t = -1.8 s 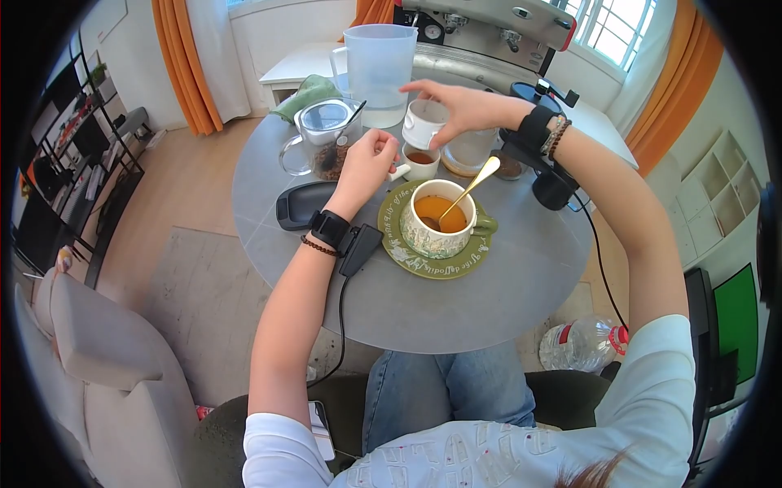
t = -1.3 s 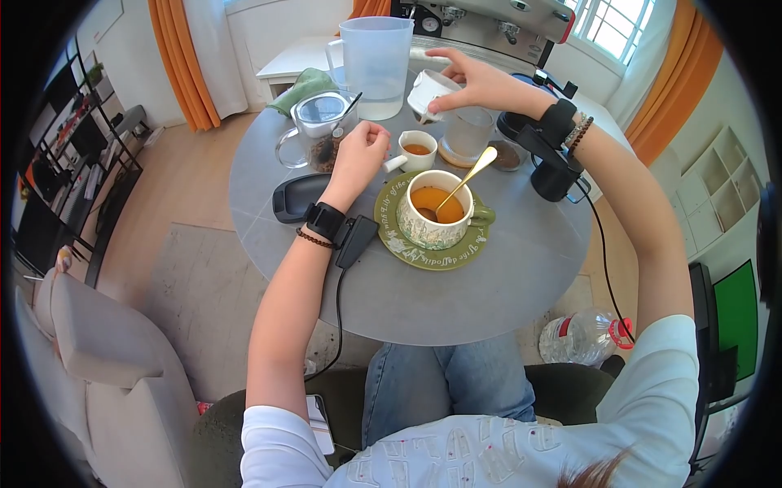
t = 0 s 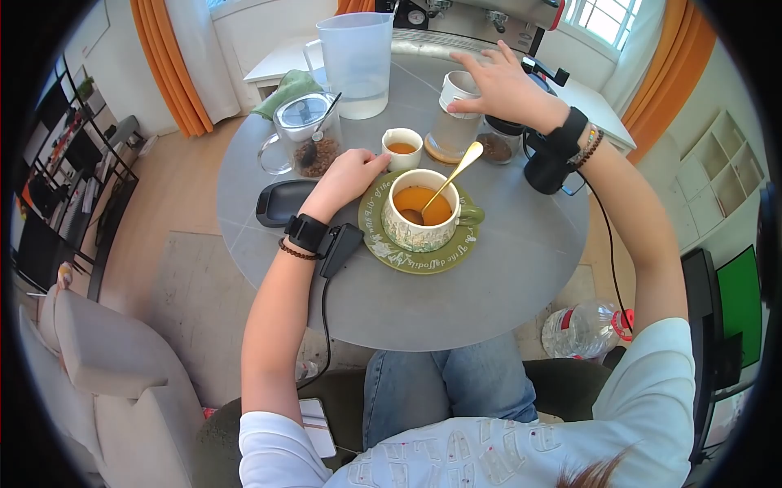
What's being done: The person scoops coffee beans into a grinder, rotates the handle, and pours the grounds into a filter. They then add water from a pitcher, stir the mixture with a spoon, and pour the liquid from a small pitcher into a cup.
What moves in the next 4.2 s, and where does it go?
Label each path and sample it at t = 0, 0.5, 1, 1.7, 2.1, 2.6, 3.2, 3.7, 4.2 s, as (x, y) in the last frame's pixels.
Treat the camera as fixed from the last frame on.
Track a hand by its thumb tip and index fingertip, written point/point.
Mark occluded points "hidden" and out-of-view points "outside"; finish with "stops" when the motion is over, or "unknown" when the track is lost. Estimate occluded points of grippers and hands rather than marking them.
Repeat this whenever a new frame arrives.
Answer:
small white pitcher with side handle: (402, 149) (399, 145) (426, 138) (433, 143) (431, 152) (420, 164) (406, 137) (406, 145) (405, 146)
left hand: (388, 155)/(375, 176) (386, 148)/(384, 170) (398, 145)/(397, 167) (399, 154)/(395, 151) (394, 160)/(397, 148) (385, 162)/(393, 146) (386, 135)/(387, 157) (390, 144)/(386, 166) (385, 148)/(363, 147)
right hand: (452, 98)/(454, 52) (511, 92)/(504, 72) (542, 105)/(531, 90) (540, 104)/(530, 96) (539, 105)/(528, 98) (540, 104)/(530, 98) (537, 105)/(527, 100) stops

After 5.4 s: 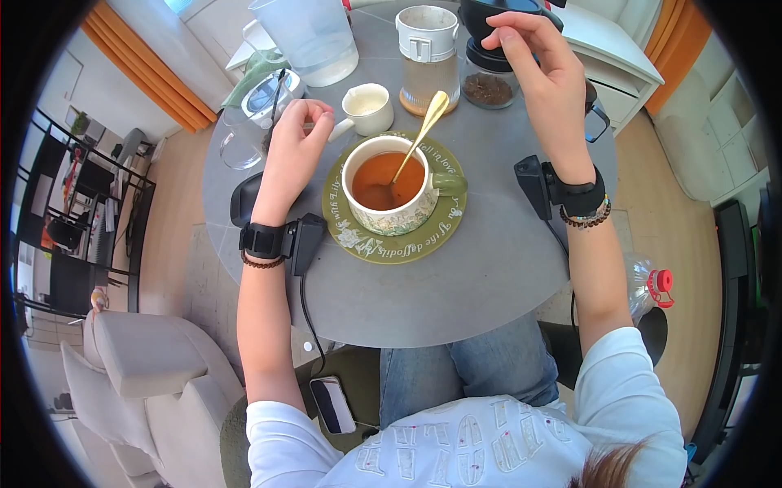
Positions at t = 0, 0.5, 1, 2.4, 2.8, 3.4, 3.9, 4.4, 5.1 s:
black coffee grinder with glass base: (491, 56) (491, 56) (491, 56) (500, 80) (501, 96) (506, 104) (511, 109) (509, 108) (503, 109)
round black grinder lid: (499, 4) (499, 4) (499, 4) (507, 17) (506, 31) (525, 44) (529, 47) (529, 48) (517, 48)
small white and black grinder cap: hidden hidden hidden outside outside (505, 6) (507, 4) hidden hidden
left hand: (325, 114)/(322, 124) (297, 89)/(312, 120) (295, 100)/(315, 89) (255, 90)/(285, 110) (399, 11)/outside (523, 27)/(509, 2) (533, 25)/outside (516, 15)/(478, 7) (519, 22)/(484, 13)
right hand: (505, 36)/(490, 23) (506, 34)/(493, 23) (521, 30)/(555, 4) (476, 48)/outside (486, 69)/(526, 0) (493, 85)/(519, 15) (494, 86)/outside (496, 87)/(518, 12) (499, 96)/(514, 17)

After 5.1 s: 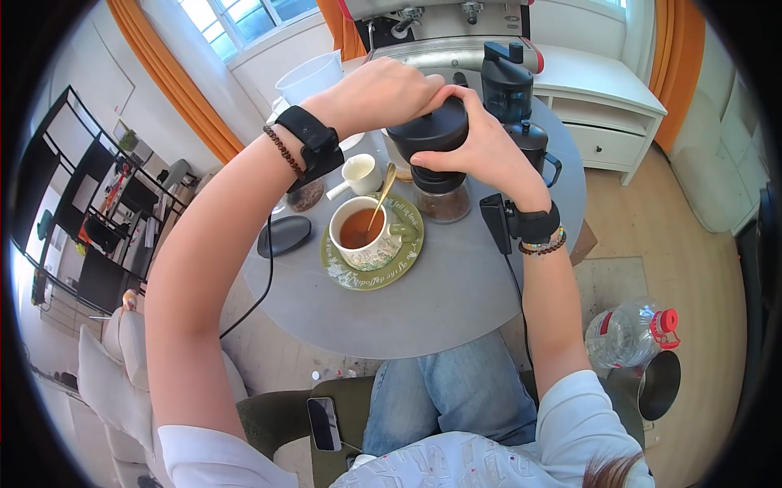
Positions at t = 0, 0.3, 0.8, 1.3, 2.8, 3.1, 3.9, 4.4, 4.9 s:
round black grinder lid: (434, 122) (435, 122) (435, 121) (425, 118) (422, 118) (421, 117) (428, 120) (440, 97) (452, 90)
left hand: (441, 98)/(419, 96) (447, 92)/(418, 96) (444, 92)/(415, 97) (416, 9)/(390, 28) (466, 263)/(460, 244) (393, 137)/(380, 129) (430, 163)/(418, 110) (436, 160)/(413, 102) (295, 136)/(305, 122)
right hand: (420, 162)/(445, 93) (421, 163)/(445, 92) (419, 164)/(444, 93) (418, 164)/(445, 93) (413, 158)/(435, 74) (412, 160)/(436, 70) (418, 153)/(436, 90) (433, 121)/(458, 80) (429, 124)/(475, 74)

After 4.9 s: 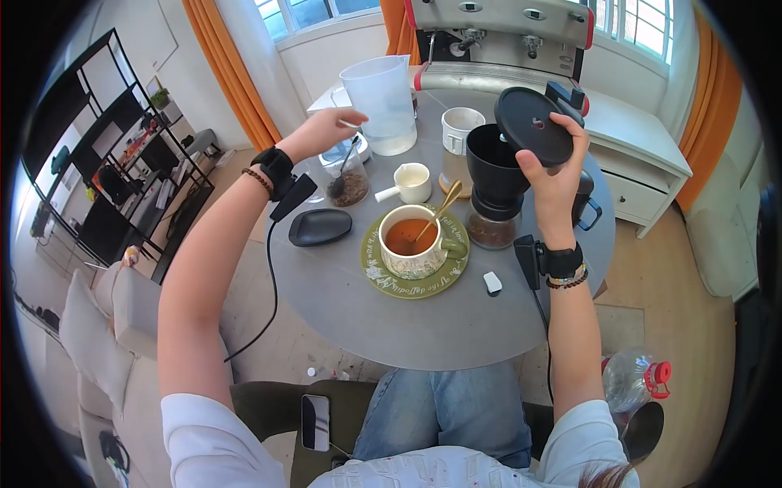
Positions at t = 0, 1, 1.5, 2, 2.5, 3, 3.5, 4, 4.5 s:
black plastic scoop: (342, 168) (323, 170) (327, 170) (326, 165) (330, 167) (333, 168) (330, 162) (327, 164) (325, 165)
left hand: (355, 130)/(367, 118) (316, 139)/(316, 141) (313, 138)/(315, 142) (310, 134)/(311, 138) (317, 135)/(320, 137) stops

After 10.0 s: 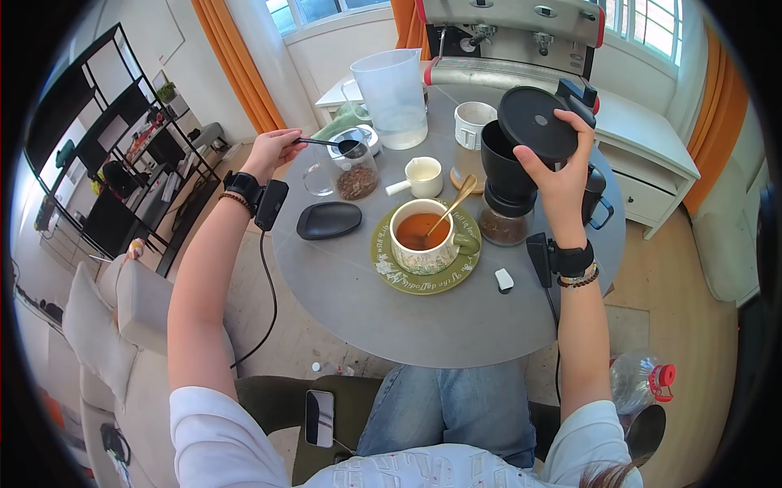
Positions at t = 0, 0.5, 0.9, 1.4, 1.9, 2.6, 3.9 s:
black plastic scoop: (330, 144) (330, 137) (328, 140) (327, 127) (371, 99) (487, 85) (417, 61)
left hand: (296, 131)/(301, 132) (294, 120)/(298, 123) (291, 129)/(297, 132) (285, 120)/(291, 121) (314, 106)/(325, 105) (417, 59)/(423, 56) (331, 54)/(341, 40)

